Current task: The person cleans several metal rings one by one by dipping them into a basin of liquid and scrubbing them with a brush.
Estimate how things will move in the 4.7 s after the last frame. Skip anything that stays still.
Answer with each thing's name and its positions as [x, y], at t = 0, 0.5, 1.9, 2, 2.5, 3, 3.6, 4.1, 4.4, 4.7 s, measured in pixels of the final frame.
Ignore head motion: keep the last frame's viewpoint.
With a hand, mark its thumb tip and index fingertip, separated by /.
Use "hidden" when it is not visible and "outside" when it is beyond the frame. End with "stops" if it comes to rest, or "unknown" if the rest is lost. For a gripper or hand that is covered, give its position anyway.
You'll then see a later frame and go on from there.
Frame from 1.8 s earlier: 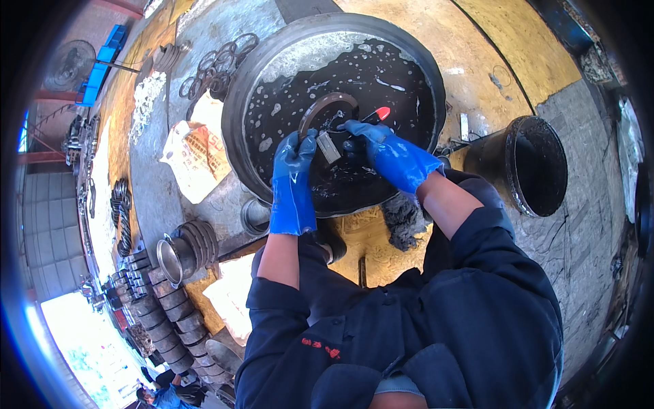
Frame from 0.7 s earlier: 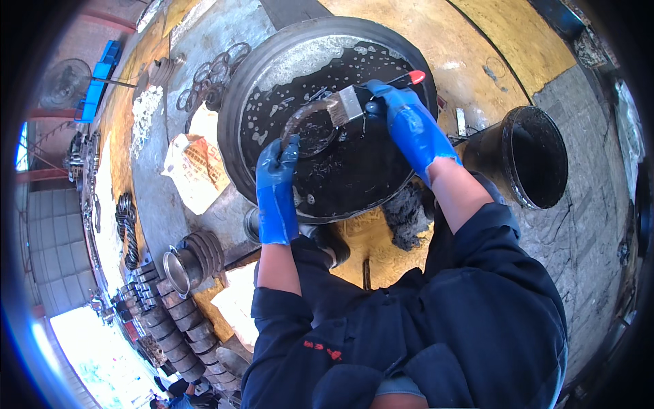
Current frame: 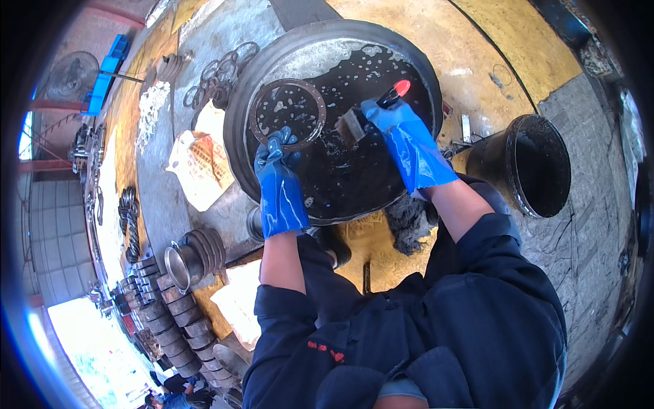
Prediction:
paintbrush with red-tipped black handle: [372, 110] [395, 88] [401, 84] [401, 84] [399, 78] [400, 78] [390, 80] [363, 109] [322, 141] [366, 126]
left hand: [275, 138]/[280, 133] [279, 137]/[282, 133] [356, 144]/[339, 125] [358, 145]/[344, 125] [374, 157]/[371, 150] [366, 153]/[361, 143] [366, 153]/[355, 155] [323, 169]/[322, 167] [312, 168]/[315, 161] [316, 163]/[317, 157]
right hand: [367, 105]/[365, 113] [389, 88]/[386, 97] [407, 90]/[402, 99] [406, 91]/[401, 99] [405, 92]/[400, 101] [400, 90]/[396, 98] [385, 77]/[383, 86] [361, 103]/[358, 114] [316, 142]/[313, 141] [354, 120]/[353, 127]

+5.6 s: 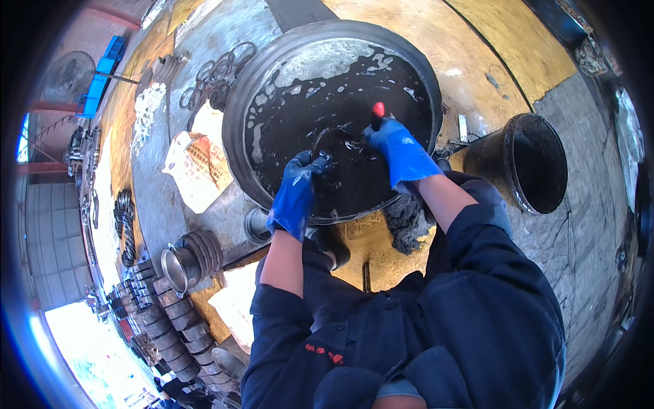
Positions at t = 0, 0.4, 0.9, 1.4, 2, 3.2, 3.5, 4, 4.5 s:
paintbrush with red-tipped black handle: [374, 126] [327, 152] [345, 170] [368, 111] [345, 143] [367, 123] [352, 139] [349, 120] [361, 117]
dark metal ring: [335, 154] [321, 170] [306, 152] [311, 142] [313, 133] [331, 154] [322, 147] [323, 141] [327, 140]
left hand: [322, 159]/[325, 154] [302, 149]/[314, 152] [294, 154]/[301, 151] [279, 147]/[285, 144] [304, 144]/[304, 141] [322, 164]/[327, 147] [318, 153]/[313, 149] [312, 152]/[315, 146] [318, 150]/[319, 140]
right hand: [365, 128]/[371, 127] [323, 151]/[321, 143] [350, 176]/[344, 170] [365, 106]/[361, 113] [344, 142]/[343, 139] [354, 126]/[360, 128] [342, 148]/[345, 152] [337, 128]/[335, 124] [349, 117]/[348, 118]

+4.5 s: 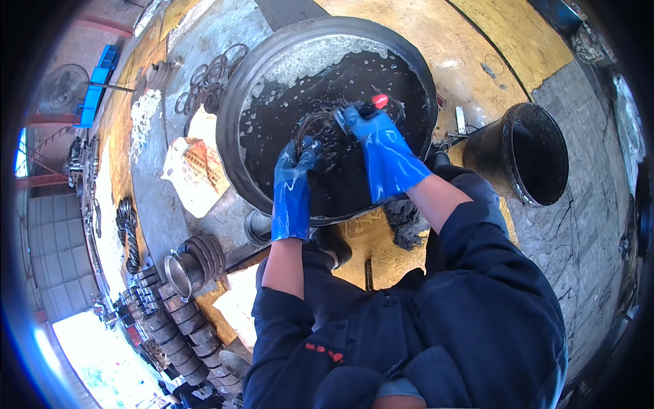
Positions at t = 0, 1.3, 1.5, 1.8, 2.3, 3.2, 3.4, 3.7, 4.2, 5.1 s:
paintbrush with red-tipped black handle: [356, 113] [361, 129] [325, 125] [350, 135] [347, 135] [358, 124] [321, 142] [336, 123] [337, 147] [324, 153]
dark metal ring: [322, 139] [298, 149] [307, 154] [305, 142] [288, 135] [313, 159] [314, 160] [303, 152] [293, 148] [314, 144]
left hand: [313, 150]/[313, 139] [279, 143]/[281, 138] [289, 142]/[293, 137] [286, 138]/[289, 131] [255, 143]/[263, 128] [303, 153]/[306, 148] [299, 150]/[302, 143] [292, 144]/[293, 136] [282, 144]/[282, 136] [305, 145]/[306, 135]
right hand: [343, 114]/[342, 115] [343, 136]/[350, 132] [325, 130]/[318, 115] [339, 140]/[339, 136] [334, 135]/[340, 136] [348, 129]/[349, 122] [322, 144]/[312, 134] [333, 128]/[329, 122] [329, 148]/[328, 145] [330, 158]/[330, 153]

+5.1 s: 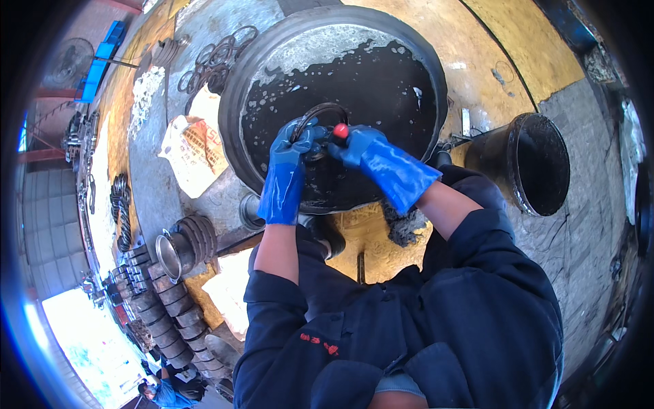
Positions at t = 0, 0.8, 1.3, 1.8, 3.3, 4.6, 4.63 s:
paintbrush with red-tipped black handle: [329, 141] [334, 137] [350, 124] [335, 133] [340, 126] [396, 70] [400, 69]
dark metal ring: [320, 131] [312, 118] [296, 131] [300, 132] [305, 127] [317, 118] [302, 103]
left hand: [311, 131]/[312, 121] [296, 124]/[298, 115] [285, 129]/[286, 121] [281, 127]/[285, 119] [275, 118]/[299, 112] [323, 151]/[331, 138] [309, 142]/[319, 128]
right hand: [334, 146]/[334, 142] [327, 132]/[324, 134] [344, 128]/[348, 119] [337, 138]/[334, 126] [340, 128]/[340, 119] [390, 67]/[389, 64] [391, 67]/[390, 63]

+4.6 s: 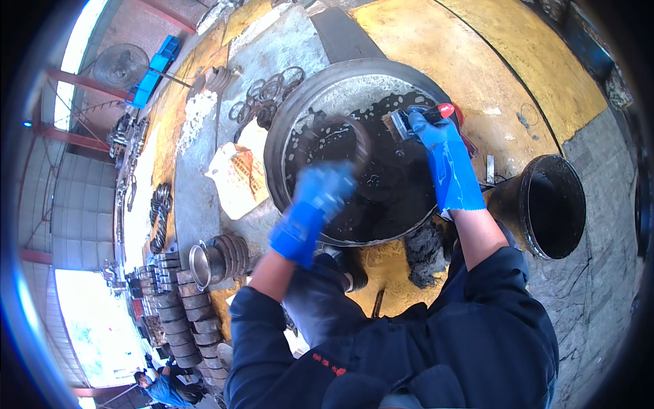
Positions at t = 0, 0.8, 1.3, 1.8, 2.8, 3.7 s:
paintbrush with red-tipped black handle: [419, 120] [415, 120] [407, 120] [404, 120] [386, 138] [374, 152]
left hand: [338, 184]/[348, 172] [364, 185]/[354, 164] [358, 196]/[354, 188] [377, 199]/[377, 190] [337, 183]/[339, 182] [347, 195]/[349, 188]
right hand: [410, 118]/[410, 114] [411, 115]/[410, 114] [401, 116]/[400, 116] [398, 112]/[398, 113] [379, 130]/[374, 135] [364, 150]/[361, 158]

